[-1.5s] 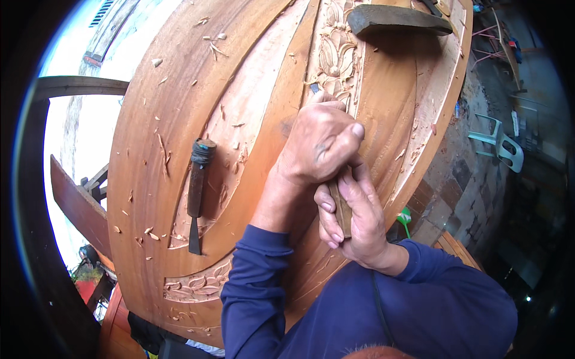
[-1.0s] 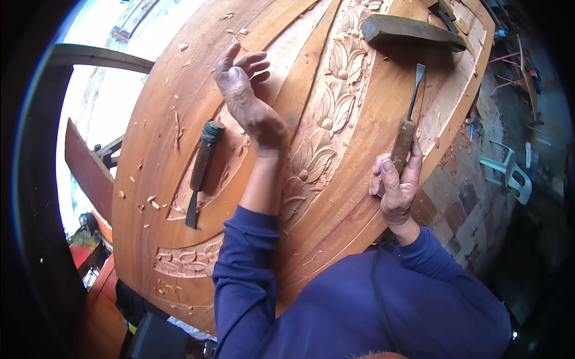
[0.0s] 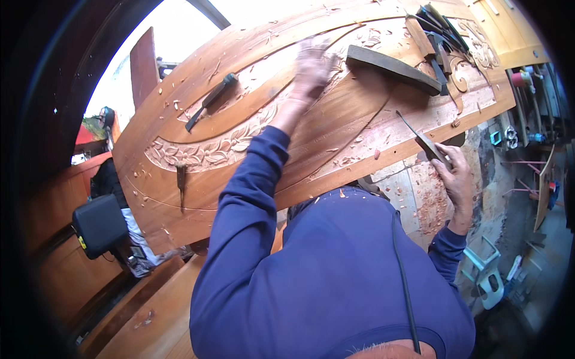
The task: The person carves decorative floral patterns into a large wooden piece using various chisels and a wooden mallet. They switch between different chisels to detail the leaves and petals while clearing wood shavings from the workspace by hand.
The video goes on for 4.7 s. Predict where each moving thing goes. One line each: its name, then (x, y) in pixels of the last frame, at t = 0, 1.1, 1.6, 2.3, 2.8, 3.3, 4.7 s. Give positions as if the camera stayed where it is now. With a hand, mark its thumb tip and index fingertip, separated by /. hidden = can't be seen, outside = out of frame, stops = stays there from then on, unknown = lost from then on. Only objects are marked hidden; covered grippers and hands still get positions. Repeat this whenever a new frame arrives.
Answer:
flat chisel with a long brown wooden handle: (425, 144) (368, 33) (285, 48) (288, 51) (287, 52) (303, 36) (331, 34)
dark wooden block mallet: (394, 69) (227, 146) (217, 145) stops
left hand: (345, 61)/(335, 39) (244, 160)/(226, 171) (218, 152)/(203, 160) (247, 16)/(253, 4) (262, 17)/(259, 12) (239, 20)/(246, 11) (260, 11)/(261, 4)
right hand: (437, 161)/(440, 145) (361, 14)/(354, 1) (269, 23)/(264, 15) (268, 25)/(261, 19) (271, 30)/(264, 21) (287, 5)/(285, 9) (324, 11)/(313, 21)

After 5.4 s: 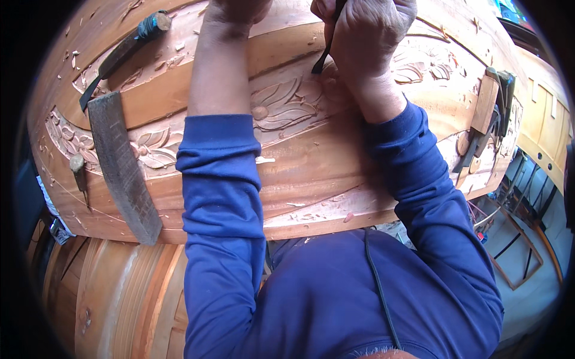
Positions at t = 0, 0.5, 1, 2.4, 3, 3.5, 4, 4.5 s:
flat chisel with a long brown wooden handle: (338, 20) (327, 19) (328, 18) (337, 19) (423, 21) (410, 134) (298, 184) (316, 174)
right hand: outside outside outside outside outside (416, 179)/(432, 170) (298, 201)/(306, 162) (320, 201)/(319, 163)

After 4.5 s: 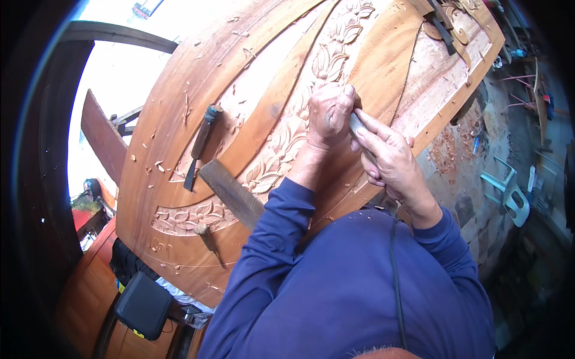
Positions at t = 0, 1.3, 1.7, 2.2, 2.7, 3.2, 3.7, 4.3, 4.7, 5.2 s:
flat chisel with a long brown wooden handle: (352, 121) (334, 119) (343, 109) (344, 124) (342, 111) (348, 112) (350, 111) (360, 114) (348, 117) (346, 108)
left hand: (351, 89)/(355, 110) (339, 90)/(337, 103) (354, 94)/(355, 101) (355, 97)/(345, 114) (353, 89)/(347, 99) (356, 98)/(349, 99) (357, 96)/(351, 96) (364, 90)/(357, 105) (353, 102)/(348, 103) (355, 93)/(350, 92)
right hand: (362, 129)/(352, 116) (336, 132)/(335, 115) (346, 135)/(352, 110) (351, 137)/(345, 120) (353, 128)/(345, 110) (360, 131)/(353, 114) (360, 127)/(352, 108) (371, 125)/(361, 107) (356, 131)/(347, 111) (358, 120)/(349, 102)

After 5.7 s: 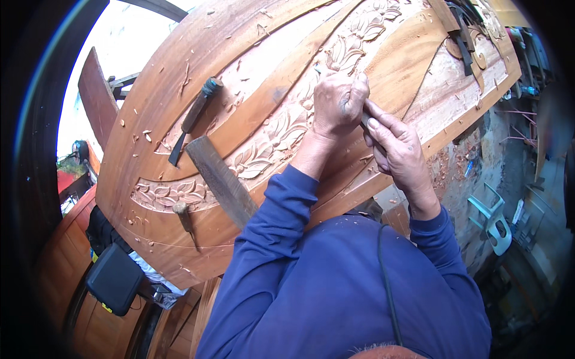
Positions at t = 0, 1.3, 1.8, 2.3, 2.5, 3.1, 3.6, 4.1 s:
flat chisel with a long brown wooden handle: (358, 115) (359, 113) (410, 90) (445, 92) (431, 51) outside (304, 8) outside
left hand: (366, 85)/(358, 103) (359, 81)/(357, 94) (400, 101)/(403, 68) (321, 58)/(317, 44) (322, 57)/(321, 52) (249, 28)/(253, 18) outside outside
right hand: (372, 127)/(363, 108) (372, 123)/(360, 104) (425, 113)/(420, 91) (475, 114)/(479, 94) (465, 45)/(454, 33) outside outside outside

